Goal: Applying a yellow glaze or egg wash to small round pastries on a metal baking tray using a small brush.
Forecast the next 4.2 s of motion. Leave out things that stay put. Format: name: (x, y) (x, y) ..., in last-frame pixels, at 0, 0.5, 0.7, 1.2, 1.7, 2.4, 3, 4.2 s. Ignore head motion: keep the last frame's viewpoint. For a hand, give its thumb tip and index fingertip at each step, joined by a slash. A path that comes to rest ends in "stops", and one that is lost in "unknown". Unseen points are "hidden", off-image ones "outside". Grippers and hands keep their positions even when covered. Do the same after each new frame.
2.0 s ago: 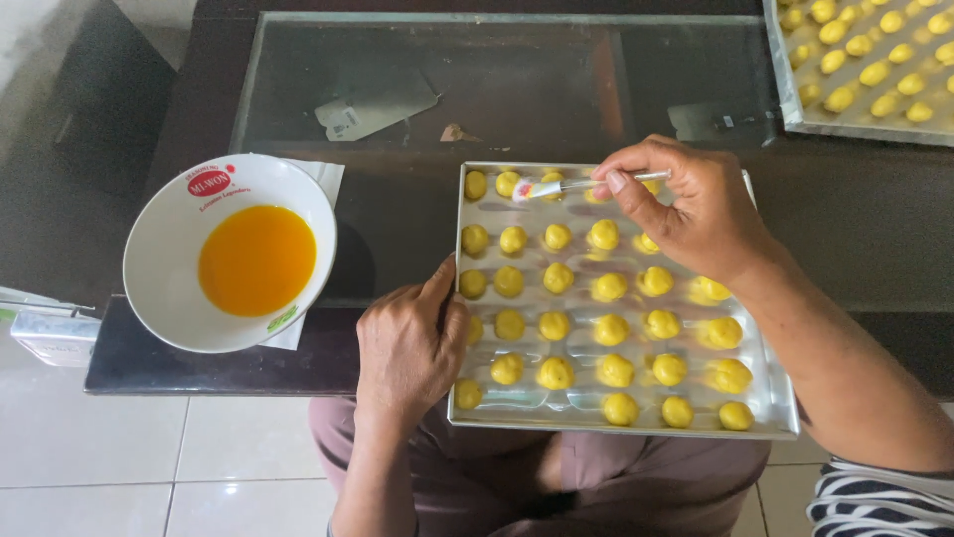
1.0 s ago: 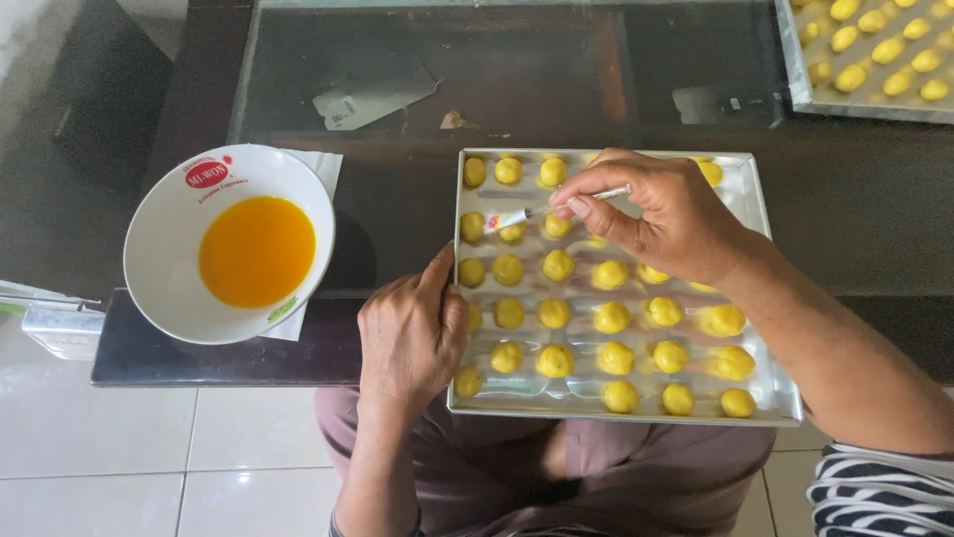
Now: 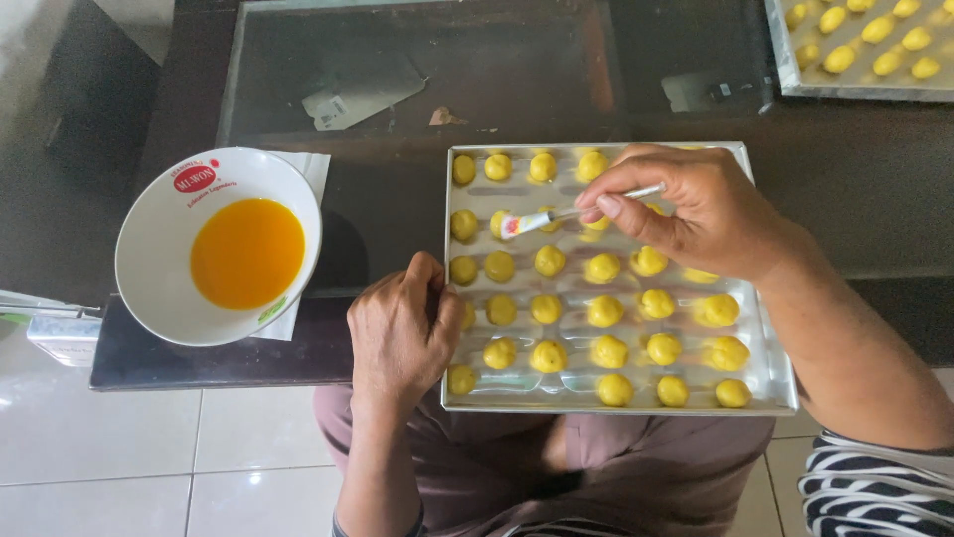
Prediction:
small pastry brush with clear handle: (581, 210) (620, 184) (618, 186) (636, 198) (665, 204) (665, 192) (697, 176) (769, 153)
right hand: (605, 205)/(584, 204) (642, 164)/(626, 178) (638, 175)/(617, 180) (650, 178)/(637, 188) (683, 183)/(668, 199) (670, 177)/(670, 183) (701, 147)/(705, 164) (791, 97)/(785, 142)

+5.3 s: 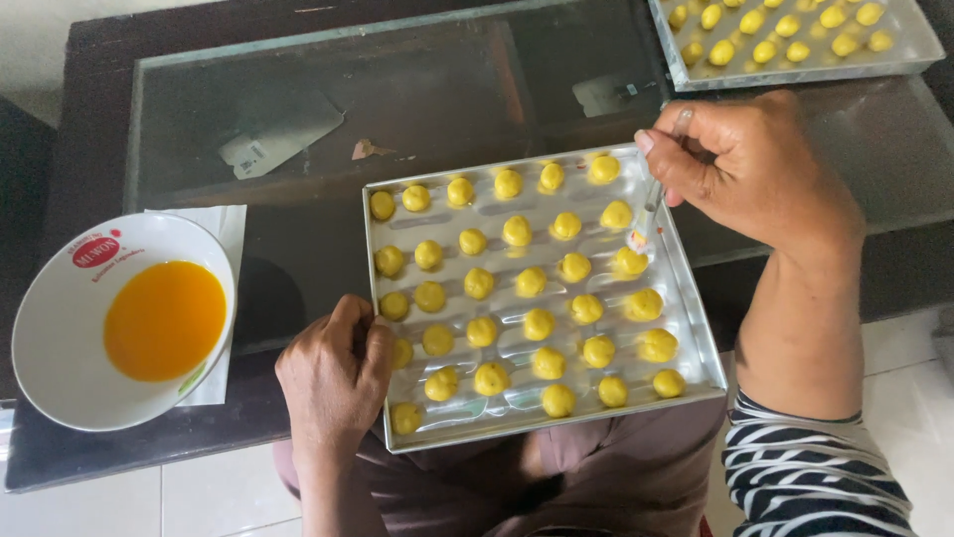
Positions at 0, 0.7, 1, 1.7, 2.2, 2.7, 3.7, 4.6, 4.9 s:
small pastry brush with clear handle: (659, 185) (661, 228) (655, 224) (617, 222) (560, 252) (567, 248) (499, 259) (463, 301) (460, 305)
right hand: (647, 135)/(666, 176) (642, 193)/(656, 214) (638, 193)/(652, 207) (600, 186)/(632, 223) (558, 242)/(562, 245) (558, 230)/(571, 235) (513, 262)/(506, 263) (481, 315)/(457, 306) (483, 318)/(454, 310)

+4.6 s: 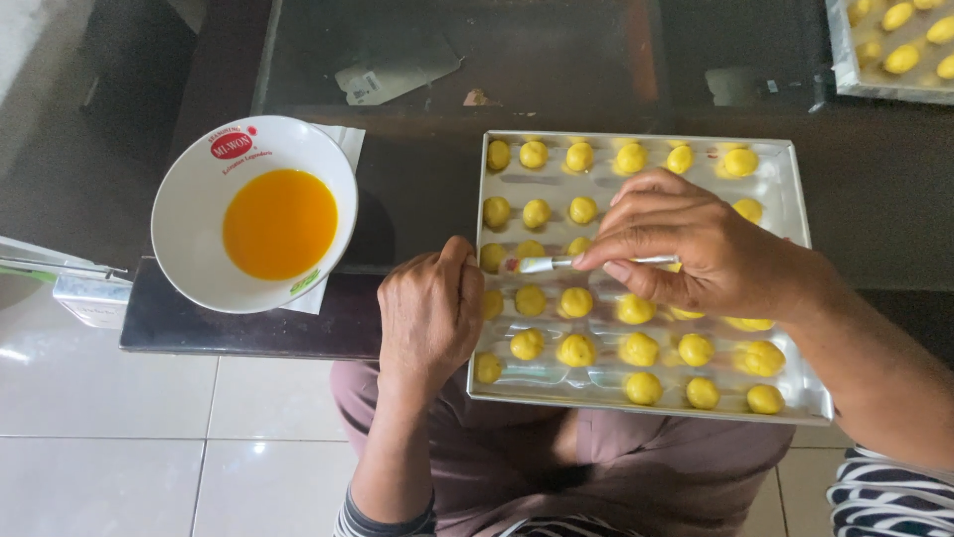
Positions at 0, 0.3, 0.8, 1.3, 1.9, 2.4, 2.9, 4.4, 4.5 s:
small pastry brush with clear handle: (592, 263) (588, 266) (594, 301) (617, 312) (644, 264) (640, 288) (698, 256) (738, 245) (734, 250)
right hand: (611, 280)/(581, 267) (612, 283)/(579, 270) (621, 322)/(579, 306) (646, 332)/(603, 321) (655, 253)/(639, 265) (651, 284)/(634, 286) (698, 240)/(689, 240) (711, 210)/(740, 222) (704, 215)/(742, 232)

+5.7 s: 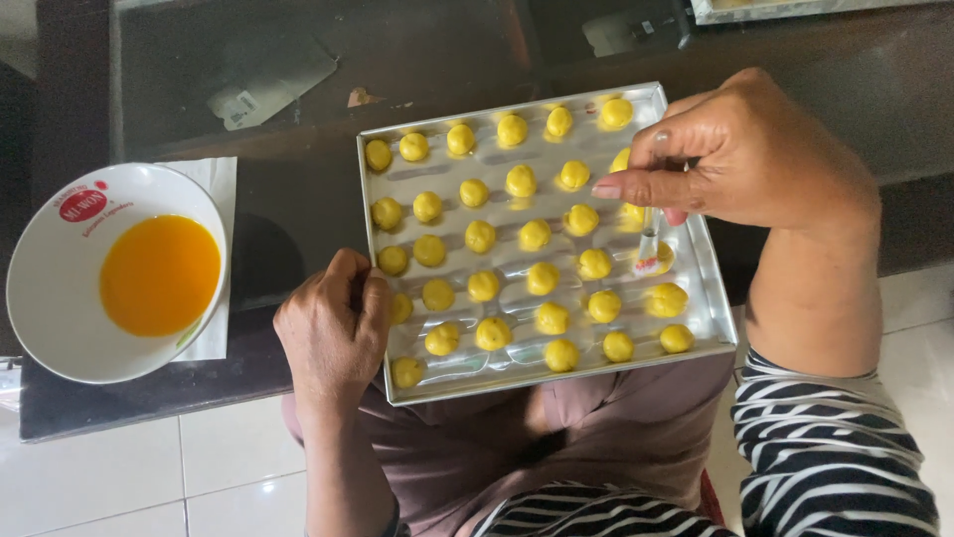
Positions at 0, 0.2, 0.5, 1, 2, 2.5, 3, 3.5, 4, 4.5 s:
small pastry brush with clear handle: (654, 207) (669, 166) (684, 183) (656, 255) (693, 253) (615, 235) (631, 256) (594, 283) (593, 268) (550, 271)
right hand: (603, 195)/(641, 193) (617, 131)/(657, 149) (632, 146)/(678, 175) (604, 249)/(652, 246) (657, 264)/(669, 256) (571, 225)/(615, 232) (589, 251)/(637, 256) (583, 301)/(592, 288) (570, 280)/(582, 267) (547, 286)/(540, 272)

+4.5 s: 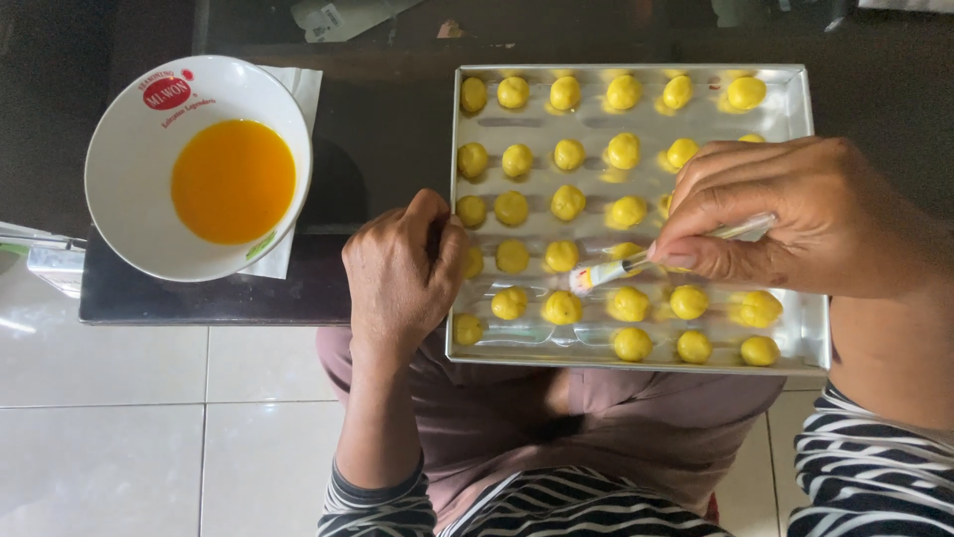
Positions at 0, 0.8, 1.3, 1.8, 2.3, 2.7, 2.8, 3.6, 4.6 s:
small pastry brush with clear handle: (671, 252) (612, 259) (547, 313) (568, 317) (714, 288) (687, 293) (687, 283) (747, 304) (797, 289)
right hand: (665, 268)/(656, 251) (623, 271)/(597, 263) (584, 343)/(536, 324) (599, 341)/(548, 327) (706, 284)/(715, 295) (687, 300)/(677, 292) (678, 296)/(665, 286) (716, 312)/(740, 306) (765, 281)/(789, 288)

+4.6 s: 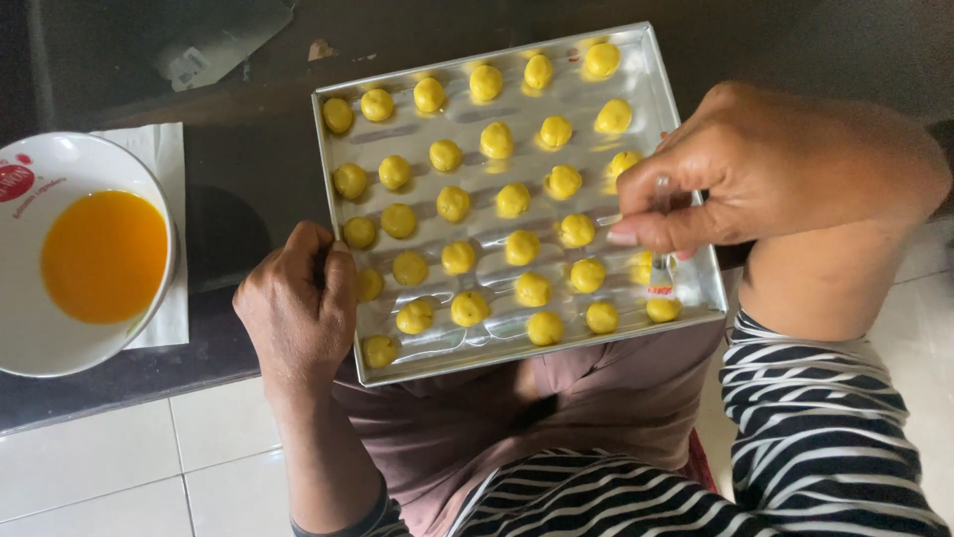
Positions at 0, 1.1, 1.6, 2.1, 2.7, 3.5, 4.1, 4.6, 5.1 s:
small pastry brush with clear handle: (662, 246) (696, 226) (703, 193) (712, 149) (684, 110) (687, 97) (695, 60) (697, 32) (667, 76)
right hand: (629, 245)/(659, 246) (670, 238)/(685, 225) (679, 190)/(686, 183) (688, 118)/(699, 136) (668, 54)/(688, 94) (684, 40)/(690, 99) outside/(696, 48) outside/(706, 27) (656, 18)/(683, 64)

